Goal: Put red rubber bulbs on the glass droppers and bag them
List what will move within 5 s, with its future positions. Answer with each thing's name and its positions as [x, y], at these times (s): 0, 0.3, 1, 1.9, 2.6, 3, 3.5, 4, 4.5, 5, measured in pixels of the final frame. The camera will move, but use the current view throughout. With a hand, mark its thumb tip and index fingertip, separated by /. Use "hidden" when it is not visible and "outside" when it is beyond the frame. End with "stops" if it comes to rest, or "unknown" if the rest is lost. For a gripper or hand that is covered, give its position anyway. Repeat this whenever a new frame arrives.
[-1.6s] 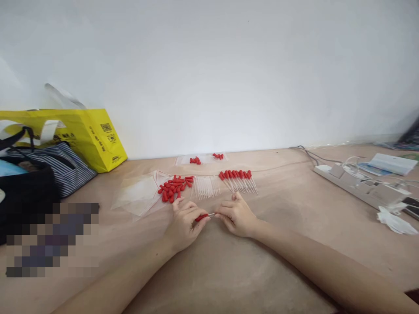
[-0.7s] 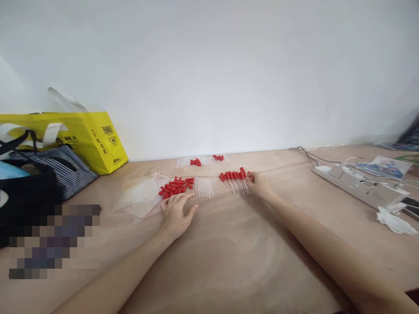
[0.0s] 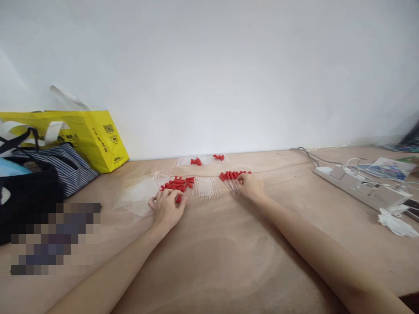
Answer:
red rubber bulb: [179, 199] [175, 199] [205, 216] [204, 212] [206, 215] [205, 212] [205, 216] [204, 216] [204, 215] [231, 175]
clear glass dropper tube: hidden hidden [226, 187] [217, 212] [217, 214] [216, 211] [216, 215] [215, 214] [215, 212] [236, 184]
left hand: [184, 198]/[182, 197] [181, 197]/[177, 199] [203, 215]/[204, 217] [207, 213]/[209, 214] [212, 215]/[215, 213] [206, 214]/[209, 210] [210, 217]/[211, 218] [211, 216]/[210, 218] [212, 215]/[212, 216] [193, 200]/[189, 190]
right hand: [237, 181]/[237, 183] [219, 185]/[221, 183] [229, 188]/[229, 189] [224, 215]/[218, 215] [220, 216]/[216, 219] [221, 212]/[220, 216] [220, 213]/[219, 217] [219, 213]/[216, 216] [218, 213]/[217, 214] [239, 187]/[237, 186]

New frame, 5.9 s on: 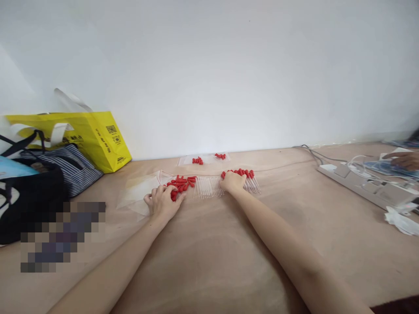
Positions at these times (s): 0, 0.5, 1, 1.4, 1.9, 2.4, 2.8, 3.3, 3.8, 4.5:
red rubber bulb: [174, 194] [169, 194] [202, 214] [205, 218] [202, 210] [204, 216] [205, 217] [206, 215] [205, 219] [222, 178]
clear glass dropper tube: hidden hidden [235, 199] [220, 207] [215, 210] [216, 215] [216, 216] [217, 214] [216, 217] [228, 186]
left hand: [183, 193]/[176, 192] [176, 192]/[170, 195] [196, 214]/[195, 215] [207, 218]/[210, 218] [206, 211]/[207, 212] [209, 215]/[209, 217] [211, 218]/[210, 220] [212, 221]/[211, 216] [211, 218]/[211, 220] [193, 201]/[189, 190]
right hand: [224, 181]/[226, 182] [223, 181]/[225, 185] [241, 199]/[239, 201] [230, 209]/[223, 210] [224, 212]/[219, 214] [226, 215]/[220, 218] [222, 216]/[220, 221] [222, 213]/[221, 217] [220, 216]/[220, 221] [228, 188]/[226, 187]

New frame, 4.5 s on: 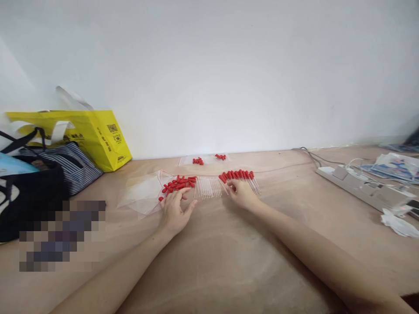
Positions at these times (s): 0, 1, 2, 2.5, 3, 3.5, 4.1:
red rubber bulb: hidden [171, 199] [201, 211] [205, 208] [203, 215] [204, 219] [207, 213]
clear glass dropper tube: hidden hidden [220, 202] [216, 209] [214, 213] [214, 216] [217, 212]
left hand: [194, 201]/[190, 190] [180, 197]/[172, 198] [201, 212]/[204, 212] [205, 210]/[209, 210] [207, 215]/[209, 216] [210, 218]/[211, 222] [210, 216]/[211, 213]
right hand: [229, 188]/[226, 188] [225, 186]/[226, 184] [232, 208]/[220, 204] [225, 214]/[216, 211] [230, 213]/[214, 212] [226, 216]/[218, 219] [224, 212]/[219, 212]

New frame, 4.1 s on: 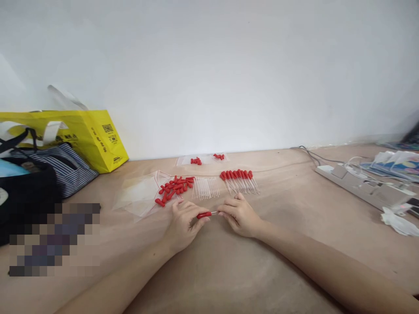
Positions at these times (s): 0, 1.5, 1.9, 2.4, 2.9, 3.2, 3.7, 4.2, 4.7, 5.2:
red rubber bulb: [204, 215] [249, 174] hidden hidden hidden hidden hidden hidden hidden hidden
clear glass dropper tube: [215, 213] [252, 181] hidden hidden hidden hidden hidden hidden hidden hidden
red rubber bulb: hidden hidden [170, 196] [166, 197] [194, 203] [205, 210] [205, 210] [207, 217] [203, 215] [199, 213]
clear glass dropper tube: hidden hidden hidden hidden [222, 184] [223, 204] [215, 211] [215, 216] [215, 214] [214, 212]
left hand: [207, 217]/[209, 215] [197, 211]/[197, 208] [179, 197]/[175, 195] [173, 193]/[170, 194] [193, 205]/[194, 204] [206, 213]/[210, 212] [206, 211]/[209, 213] [210, 217]/[211, 221] [211, 215]/[210, 216] [205, 214]/[207, 215]
right hand: [221, 213]/[216, 214] [247, 179]/[249, 179] [226, 183]/[226, 186] [217, 183]/[219, 184] [225, 189]/[224, 191] [231, 209]/[226, 210] [221, 214]/[217, 216] [223, 215]/[219, 218] [218, 212]/[214, 215] [222, 213]/[217, 216]

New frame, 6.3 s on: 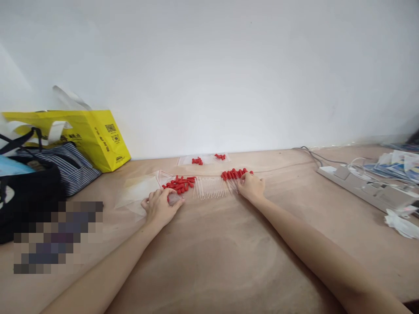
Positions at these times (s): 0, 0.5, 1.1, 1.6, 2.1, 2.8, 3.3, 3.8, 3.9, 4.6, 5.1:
red rubber bulb: [161, 201] [161, 201] [161, 206] [205, 212] [205, 213] [208, 219] [201, 217] [200, 214] [200, 214] [224, 178] hidden
clear glass dropper tube: hidden hidden hidden [225, 206] [216, 213] [215, 216] [215, 215] [213, 213] [213, 214] [227, 184] hidden
left hand: [182, 199]/[175, 195] [172, 197]/[161, 201] [156, 206]/[157, 208] [204, 215]/[210, 211] [209, 215]/[209, 216] [211, 219]/[212, 222] [207, 218]/[208, 211] [207, 215]/[208, 214] [207, 216]/[208, 209] [181, 198]/[175, 194] [177, 197]/[170, 195]
right hand: [240, 181]/[241, 181] [225, 184]/[225, 183] [224, 181]/[227, 181] [232, 209]/[230, 211] [224, 215]/[221, 217] [222, 217]/[218, 220] [223, 215]/[221, 216] [221, 214]/[218, 216] [221, 214]/[221, 215] [225, 183]/[228, 187] [224, 186]/[225, 187]

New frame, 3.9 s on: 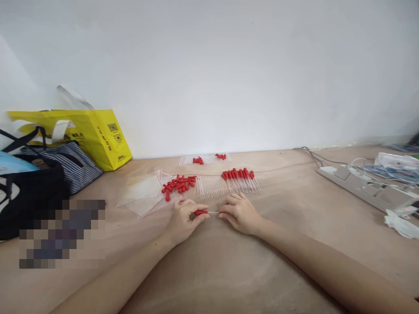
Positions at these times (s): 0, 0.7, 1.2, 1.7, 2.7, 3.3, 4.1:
red rubber bulb: [201, 212] [225, 177] hidden hidden hidden hidden hidden
clear glass dropper tube: [213, 213] [227, 183] hidden hidden hidden hidden hidden
red rubber bulb: [168, 196] [168, 196] [168, 196] [164, 195] [202, 209] [205, 215] [206, 216]
left hand: [208, 214]/[208, 207] [182, 196]/[176, 193] [178, 196]/[171, 194] [169, 195]/[165, 195] [204, 210]/[206, 211] [208, 214]/[210, 217] [212, 216]/[211, 219]
right hand: [221, 213]/[221, 214] [226, 182]/[228, 187] [224, 185]/[225, 186] [224, 185]/[226, 186] [226, 213]/[221, 214] [226, 212]/[220, 214] [221, 214]/[217, 218]

